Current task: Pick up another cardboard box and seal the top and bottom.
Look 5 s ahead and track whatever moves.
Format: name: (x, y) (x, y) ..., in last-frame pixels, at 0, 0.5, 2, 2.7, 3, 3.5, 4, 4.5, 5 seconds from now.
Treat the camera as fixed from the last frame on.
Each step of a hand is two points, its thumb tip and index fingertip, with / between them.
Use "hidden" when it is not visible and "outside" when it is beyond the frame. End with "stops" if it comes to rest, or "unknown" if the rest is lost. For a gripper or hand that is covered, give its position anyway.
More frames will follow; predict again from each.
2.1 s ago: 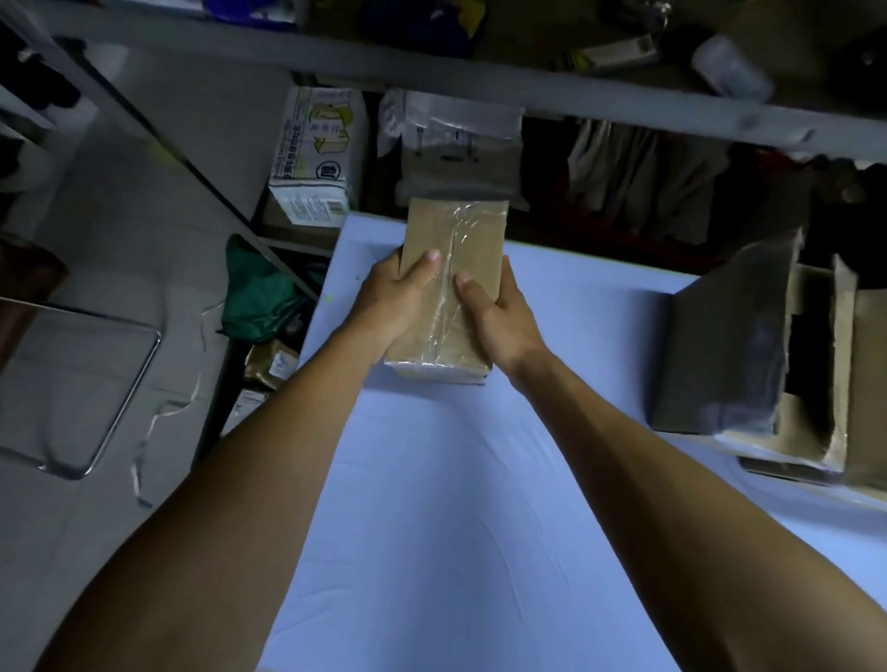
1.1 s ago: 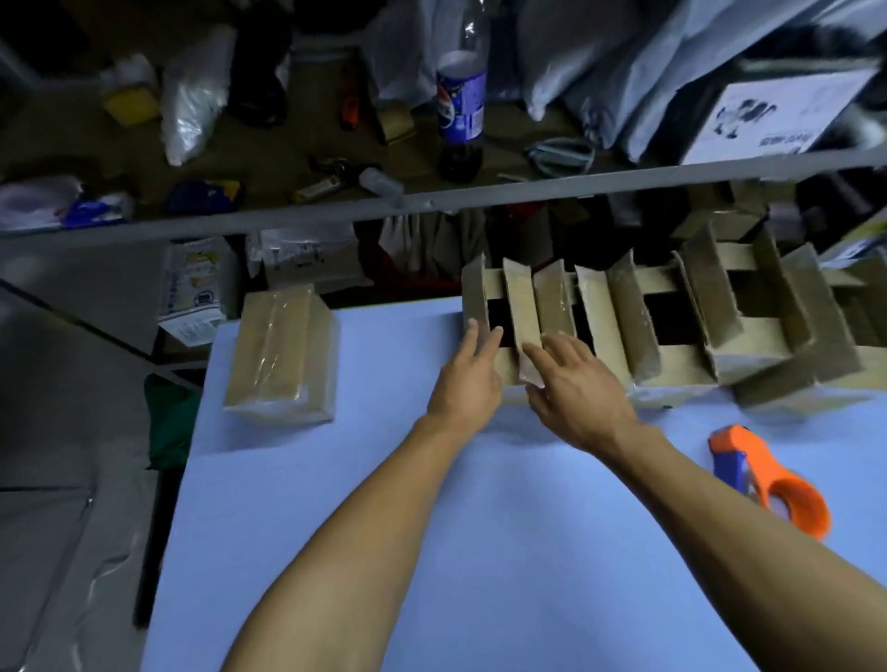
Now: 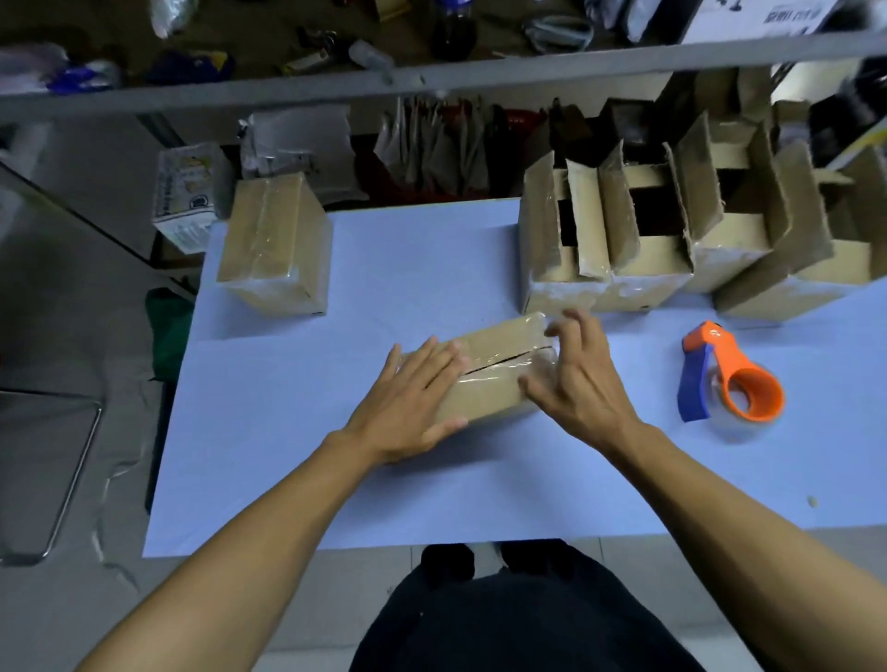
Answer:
small brown cardboard box: (488, 374) (473, 383) (658, 385) (659, 392) (658, 417) (728, 423) stops
orange and blue tape dispenser: (729, 377) (729, 377) (736, 374) (713, 328) (613, 357) (623, 361) (629, 359) (672, 362) (668, 354)
left hand: (462, 418)/(457, 360) (445, 368)/(412, 327) (566, 365)/(536, 340) (571, 354)/(543, 334) (540, 346)/(555, 360) (563, 362)/(574, 358) (561, 351)/(561, 345) (524, 326)/(536, 320) (539, 310)/(548, 309)
right hand: (530, 373)/(548, 337) (472, 379)/(499, 365) (689, 395)/(723, 366) (712, 357)/(737, 305) (634, 388)/(639, 343) (659, 390)/(641, 341) (659, 388)/(639, 338) (708, 388)/(681, 340) (694, 376)/(681, 334)

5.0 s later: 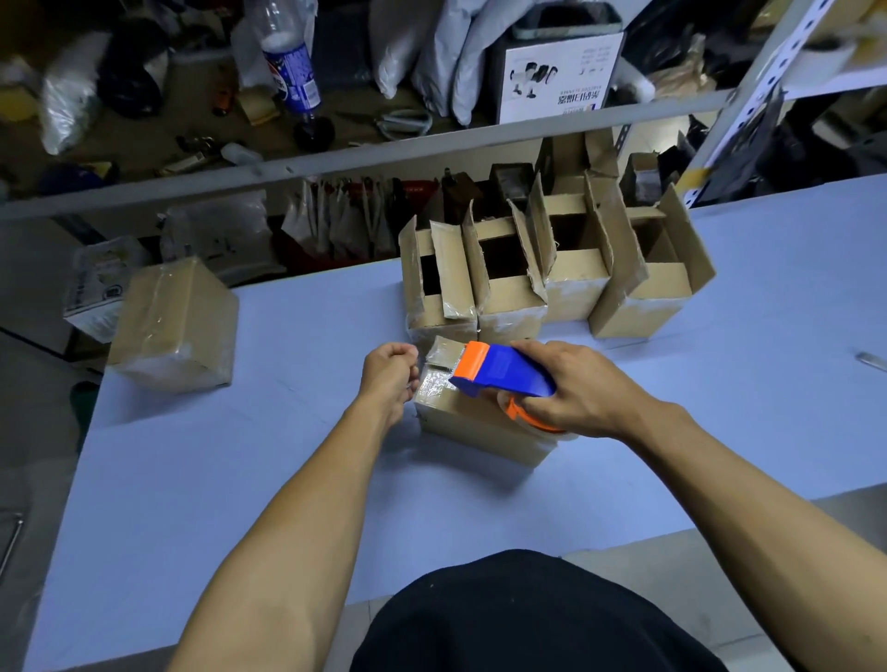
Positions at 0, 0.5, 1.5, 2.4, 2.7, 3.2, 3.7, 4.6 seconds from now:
small brown cardboard box: (485, 412) (485, 412) (521, 407) (538, 398) (534, 397) (553, 398) (548, 384) (532, 387)
orange and blue tape dispenser: (504, 378) (500, 380) (536, 390) (625, 403) (630, 390) (625, 406) (631, 409) (626, 419)
left hand: (412, 354)/(418, 352) (419, 362)/(424, 361) (441, 357)/(449, 371) (442, 353)/(447, 372) (442, 352)/(443, 369) (493, 368)/(473, 334) (596, 450)/(574, 361) (570, 436)/(567, 364)
right hand: (511, 394)/(509, 359) (502, 391)/(505, 362) (547, 409)/(526, 354) (634, 429)/(620, 375) (647, 418)/(626, 365) (631, 428)/(618, 379) (640, 433)/(629, 384) (637, 446)/(616, 409)

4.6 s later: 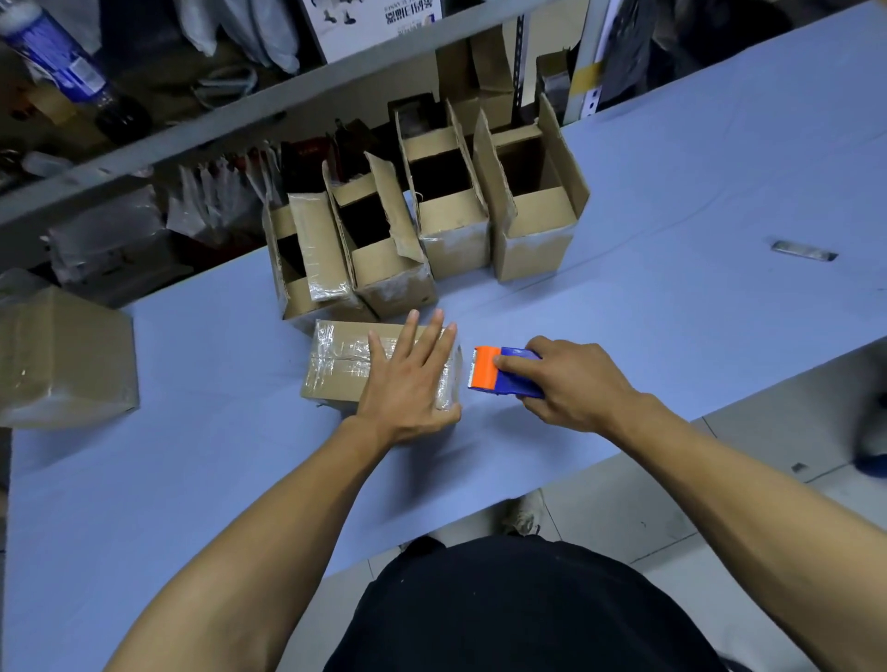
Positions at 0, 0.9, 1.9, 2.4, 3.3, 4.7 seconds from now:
small brown cardboard box: (381, 369) (428, 441) stops
orange and blue tape dispenser: (510, 373) (487, 353) (439, 340) (483, 349) (488, 352) (511, 356)
left hand: (459, 400)/(448, 325) (424, 363)/(395, 373) (371, 332)/(372, 331) (369, 360)/(376, 366) (490, 409)/(430, 341) (472, 414)/(440, 345)
right hand: (523, 398)/(500, 364) (486, 362)/(479, 314) (465, 349)/(437, 300) (503, 362)/(474, 319) (506, 369)/(481, 323) (541, 381)/(507, 349)

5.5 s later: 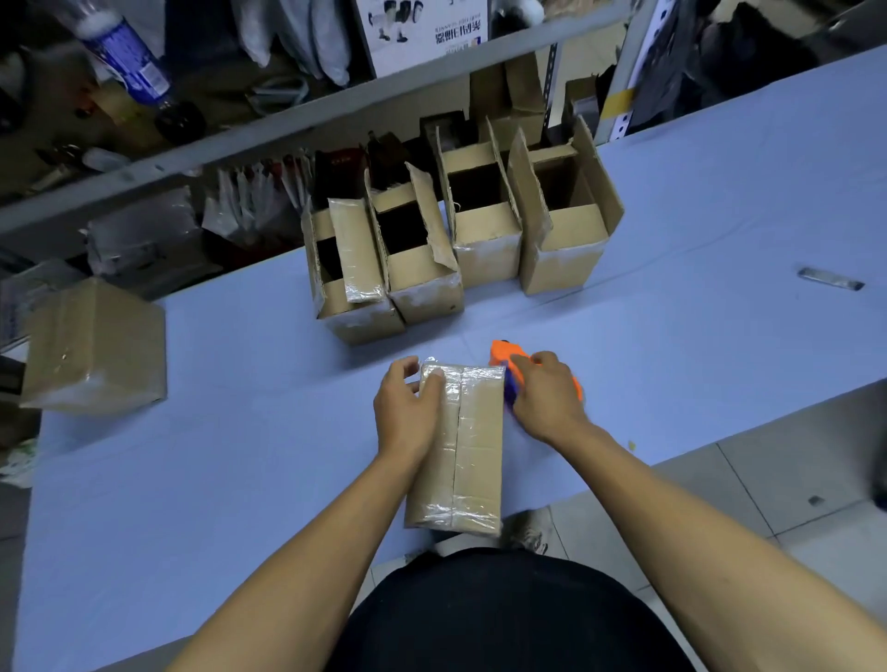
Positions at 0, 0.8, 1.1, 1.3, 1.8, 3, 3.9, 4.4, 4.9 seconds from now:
small brown cardboard box: (459, 446) (413, 381) (399, 360) (405, 364) (404, 370) (410, 396) (418, 422) stops
orange and blue tape dispenser: (524, 374) (510, 407) (510, 407) (510, 407) (510, 407) (510, 407) (517, 388) (437, 323) (367, 323)
left hand: (435, 368)/(422, 358) (360, 336)/(361, 354) (357, 367)/(347, 371) (394, 370)/(362, 348) (359, 371)/(372, 352) (354, 423)/(328, 376) (403, 436)/(386, 380) (374, 366)/(371, 365) (349, 302)/(353, 306)
right hand: (517, 386)/(514, 364) (448, 315)/(450, 332) (445, 343)/(450, 356) (415, 365)/(435, 348) (436, 373)/(432, 346) (455, 381)/(460, 342) (510, 417)/(521, 362) (468, 352)/(479, 319) (411, 347)/(415, 299)

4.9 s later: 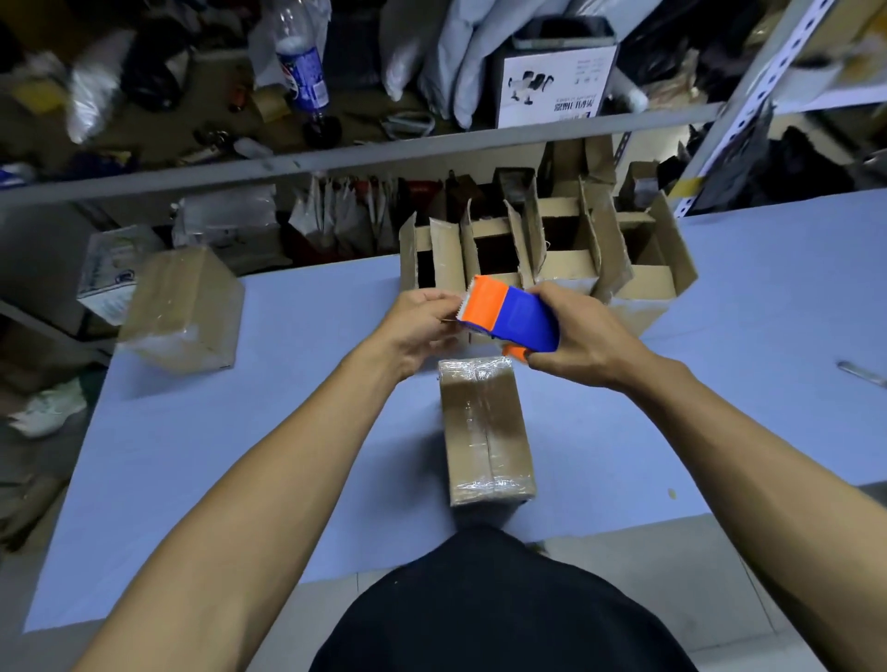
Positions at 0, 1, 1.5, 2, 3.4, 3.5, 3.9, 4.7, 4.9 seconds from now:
small brown cardboard box: (485, 431) (485, 431) (485, 431) (481, 421) (479, 423) (473, 424) (470, 425) (425, 378) (423, 383)
orange and blue tape dispenser: (510, 317) (546, 339) (545, 347) (546, 353) (549, 377) (549, 382) stops
left hand: (466, 304)/(471, 307) (425, 346)/(426, 349) (439, 372)/(440, 367) (492, 362)/(472, 334) (463, 379)/(450, 341) (443, 375)/(426, 351) (442, 356)/(441, 360) (385, 356)/(380, 351) (411, 355)/(379, 344)
right hand: (516, 352)/(526, 311) (551, 360)/(538, 304) (550, 364)/(540, 310) (551, 370)/(544, 317) (536, 403)/(537, 353) (536, 406)/(532, 367) (514, 367)/(506, 382) (466, 332)/(471, 350) (434, 350)/(448, 335)

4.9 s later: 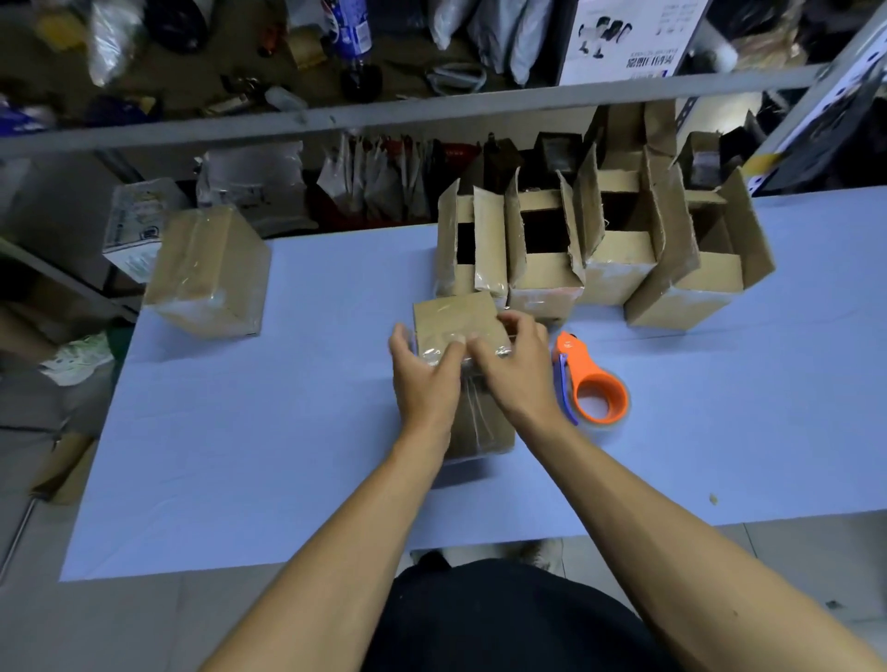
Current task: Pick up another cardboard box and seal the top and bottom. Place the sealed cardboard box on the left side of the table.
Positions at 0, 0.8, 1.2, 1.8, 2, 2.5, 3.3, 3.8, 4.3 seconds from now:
small brown cardboard box: (464, 371) (458, 436) (443, 443) (332, 305) (312, 273) (305, 258) (313, 264) stops
small brown cardboard box: (471, 245) (471, 245) (471, 245) (471, 245) (471, 245) (471, 245) (476, 253) (450, 374) (443, 372)
left hand: (453, 340)/(417, 325) (452, 399)/(435, 376) (438, 439)/(414, 399) (318, 295)/(310, 278) (296, 256)/(289, 249) (295, 242)/(267, 211) (459, 273)/(461, 235) (386, 363)/(413, 319) (412, 356)/(366, 332)
right hand: (478, 337)/(493, 320) (470, 384)/(466, 379) (453, 433)/(478, 390) (330, 289)/(352, 272) (307, 255)/(334, 244) (319, 245)/(342, 218) (509, 286)/(508, 254) (471, 348)/(473, 275) (475, 371)/(486, 332)

